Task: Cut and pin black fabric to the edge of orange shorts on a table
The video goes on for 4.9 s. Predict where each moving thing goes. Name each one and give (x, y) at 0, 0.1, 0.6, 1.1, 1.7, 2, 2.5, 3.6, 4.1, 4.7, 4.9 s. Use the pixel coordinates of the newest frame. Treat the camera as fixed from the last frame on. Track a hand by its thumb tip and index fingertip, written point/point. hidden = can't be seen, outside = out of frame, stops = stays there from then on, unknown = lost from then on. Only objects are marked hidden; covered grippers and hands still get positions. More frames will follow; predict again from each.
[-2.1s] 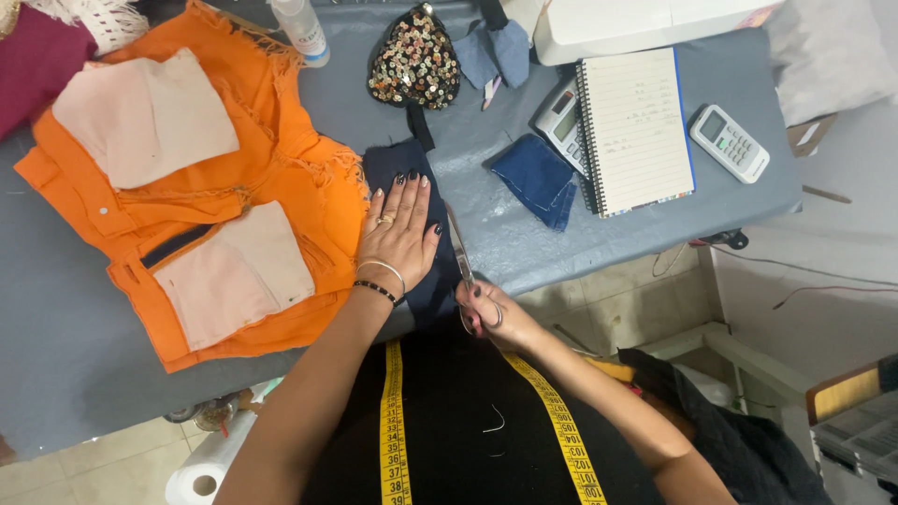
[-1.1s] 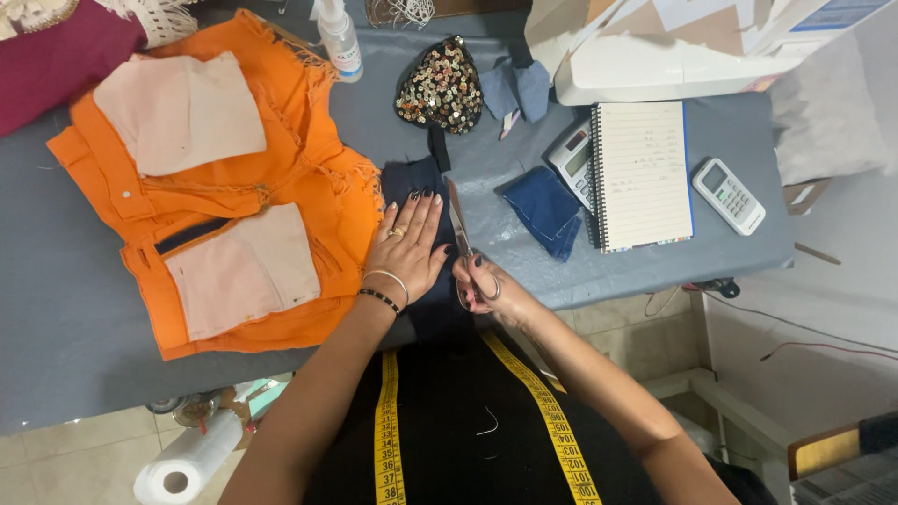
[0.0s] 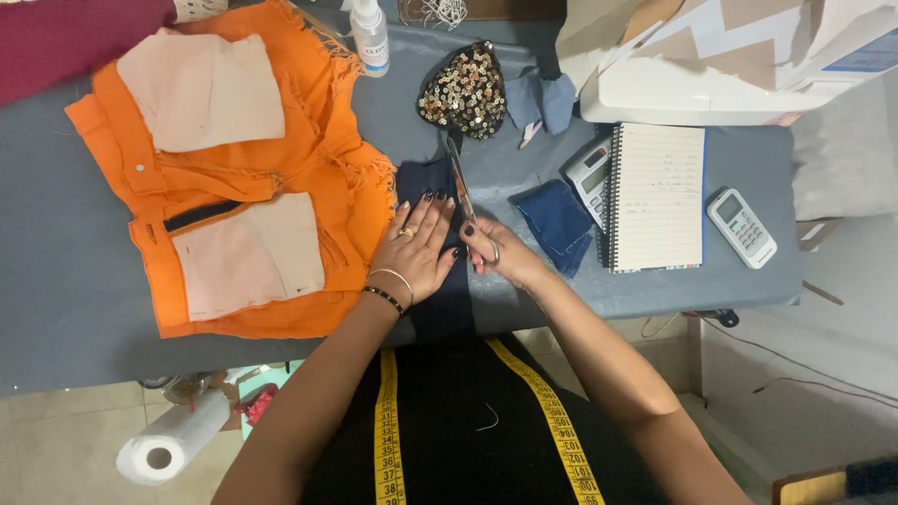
metal scissors: (464, 201) (468, 193) (498, 154) (504, 161) stops
black fabric strip: (438, 255) (438, 254) (430, 242) (456, 294) (512, 272) (512, 269) (525, 264) (524, 264) (518, 272) (529, 266) (458, 264)
left hand: (457, 251)/(451, 208) (455, 251)/(450, 208) (457, 344)/(458, 307) (445, 332)/(459, 312) (445, 276)/(452, 250) (485, 277)/(475, 246) (481, 288)/(479, 250) (450, 285)/(460, 277) (468, 266)/(475, 253) (455, 275)/(451, 267) (394, 289)/(403, 282)
right hand: (463, 222)/(463, 241) (464, 218)/(467, 234) (512, 214)/(517, 180) (467, 305)/(458, 289) (575, 264)/(570, 247) (497, 255)/(498, 245) (710, 255)/(718, 257) (675, 345)/(681, 351) (515, 305)/(526, 253) (606, 241)/(609, 224) (605, 232)/(610, 230)

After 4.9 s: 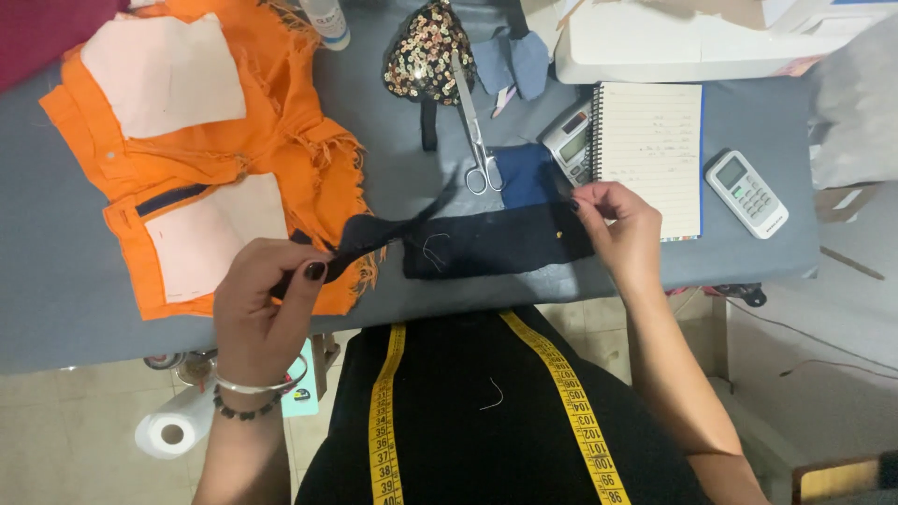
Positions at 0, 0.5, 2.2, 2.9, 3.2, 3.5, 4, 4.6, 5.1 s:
black fabric strip: (386, 233) (341, 290) (439, 281) (398, 275) (398, 274) (399, 272) (492, 286) (371, 293) (298, 285)
black fabric piece with yellow dot: (498, 243) (497, 237) (503, 231) (477, 214) (479, 215) (476, 211) (483, 223) stops
left hand: (315, 260)/(325, 252) (284, 304)/(300, 297) (458, 242)/(452, 220) (475, 292)/(498, 261) (473, 288)/(498, 261) (469, 291)/(500, 260) (442, 304)/(490, 276) (275, 311)/(285, 296) (181, 276)/(189, 271)
right hand: (573, 200)/(578, 197) (407, 266)/(401, 258) unknown

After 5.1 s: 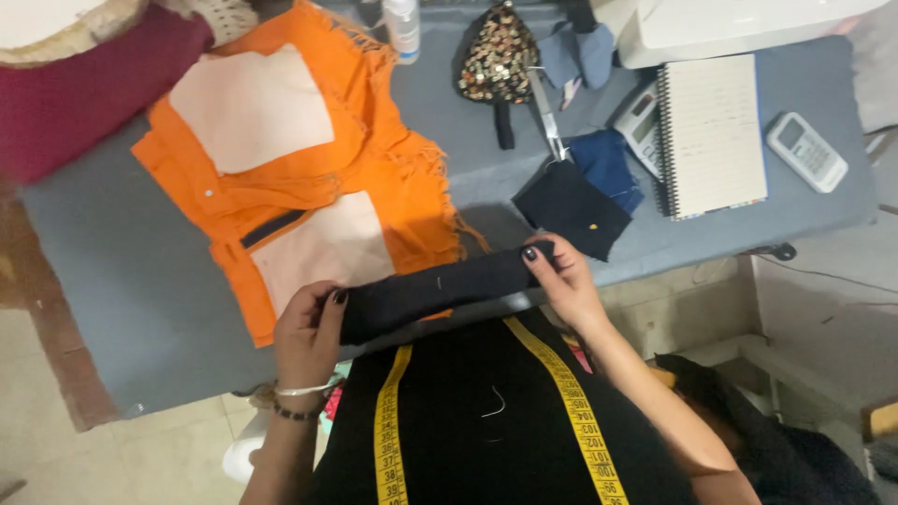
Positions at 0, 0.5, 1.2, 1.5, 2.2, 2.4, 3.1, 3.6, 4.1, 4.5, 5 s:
black fabric strip: (438, 289) (390, 330) (365, 345) (356, 335) (338, 347) (333, 348) (317, 345) (324, 344) (335, 347) (316, 343) (319, 334)
left hand: (334, 294)/(338, 288) (296, 321)/(298, 316) (274, 385)/(278, 367) (267, 370)/(268, 355) (275, 368)/(280, 357) (270, 360)/(270, 349) (265, 348)/(247, 336) (273, 363)/(270, 351) (276, 368)/(276, 356) (251, 335)/(247, 325) (251, 332)/(242, 323)
right hand: (531, 252)/(523, 247) (476, 278)/(466, 277) (456, 319)/(445, 315) (439, 307)/(438, 307) (268, 344)/(248, 326) (270, 334)/(250, 320) (240, 341)/(233, 339) (260, 335)/(242, 332) (259, 332)/(246, 322) (251, 320)/(234, 319) (281, 325)/(266, 315)

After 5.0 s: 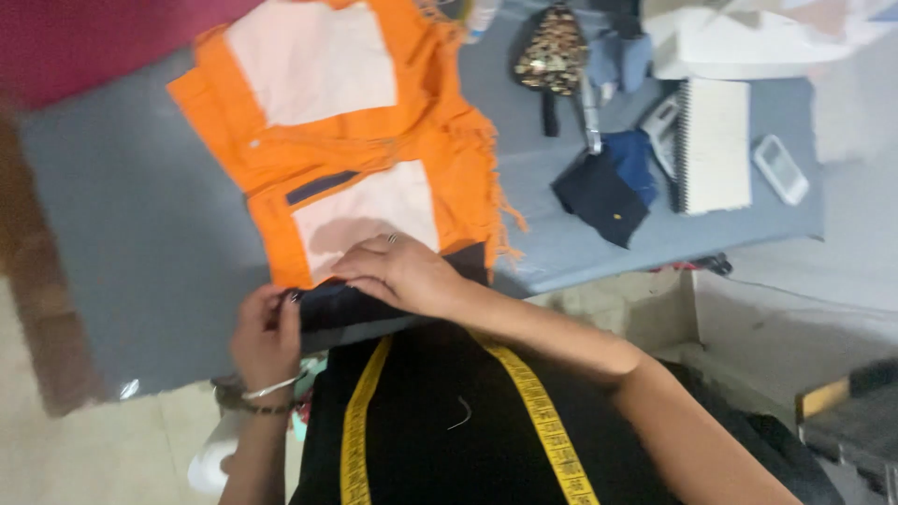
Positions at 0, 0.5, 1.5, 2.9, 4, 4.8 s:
black fabric strip: (372, 300) (402, 293) (399, 293) (379, 315) (362, 319) (350, 323)
left hand: (287, 299)/(278, 289) (293, 299)/(284, 290) (297, 301)/(292, 293) (303, 311)/(299, 300) (293, 306)/(300, 289) (275, 301)/(274, 280)
right hand: (349, 282)/(333, 271) (472, 261)/(469, 245) (481, 250)/(477, 251) (316, 301)/(296, 287) (284, 285)/(286, 289) (285, 303)/(280, 292)

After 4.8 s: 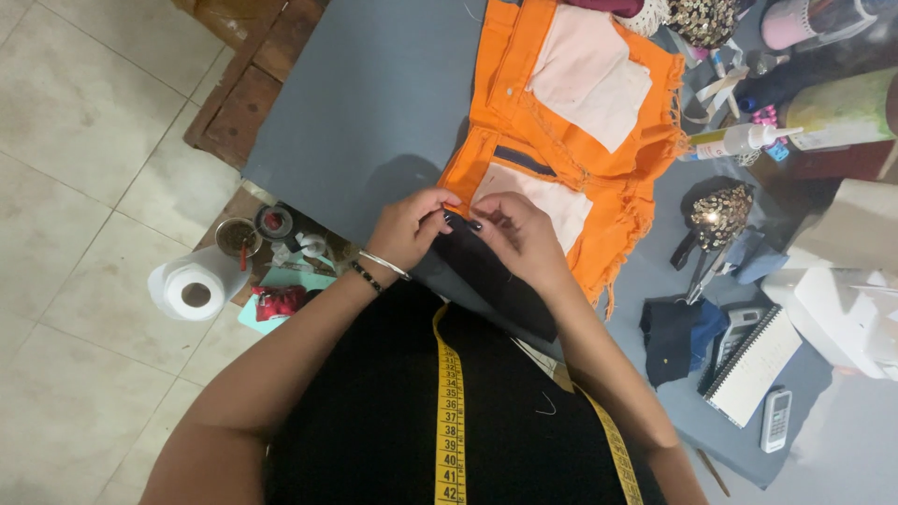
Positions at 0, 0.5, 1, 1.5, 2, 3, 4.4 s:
black fabric strip: (494, 278) (490, 276) (485, 265) (498, 280) (513, 279) (519, 281) (517, 287)
left hand: (444, 213)/(457, 197) (444, 213)/(452, 186) (439, 227)/(433, 196) (452, 226)/(443, 201) (453, 219)/(464, 211) (444, 219)/(455, 206) (453, 228)/(454, 216)
right hand: (472, 223)/(473, 212) (466, 210)/(463, 200) (471, 195)/(469, 198) (481, 221)/(480, 203) (607, 321)/(612, 314) (583, 311)/(600, 307) (591, 300)/(596, 296)

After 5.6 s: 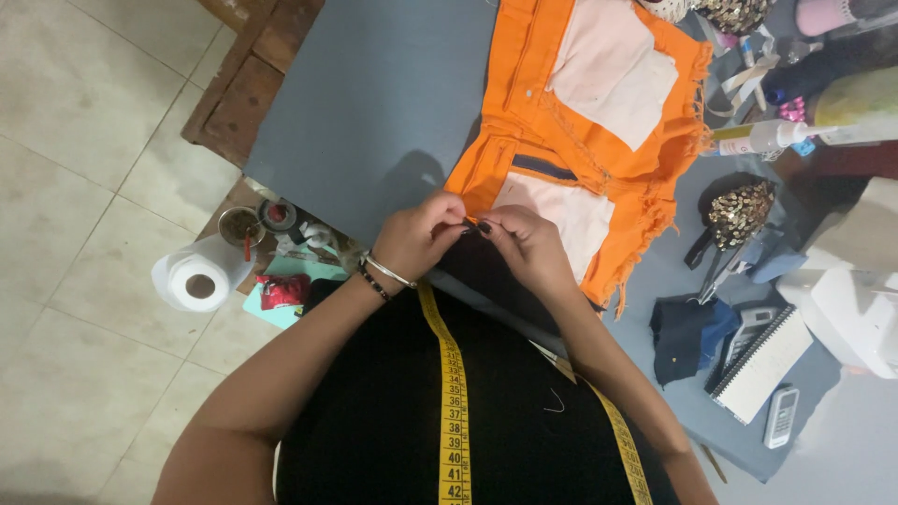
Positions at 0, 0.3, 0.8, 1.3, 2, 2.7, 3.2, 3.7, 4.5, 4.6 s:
black fabric strip: (498, 276) (501, 282) (500, 284) (506, 286) (508, 284) (510, 284) (521, 283) (517, 289) (524, 288) (525, 288)
left hand: (464, 230)/(463, 211) (465, 229)/(473, 203) (463, 230)/(473, 213) (479, 233)/(493, 207) (482, 224)/(485, 216) (485, 232)/(492, 218) (486, 233)/(493, 223) (481, 236)/(493, 223) (490, 244)/(495, 242) (491, 243)/(498, 239)
right hand: (483, 222)/(477, 225) (472, 239)/(475, 222) (475, 234)/(475, 223) (486, 233)/(486, 225) (491, 236)/(495, 227) (496, 239)/(496, 224) (557, 260)/(553, 251) (508, 254)/(520, 237) (529, 254)/(524, 248) (528, 251)/(523, 246)

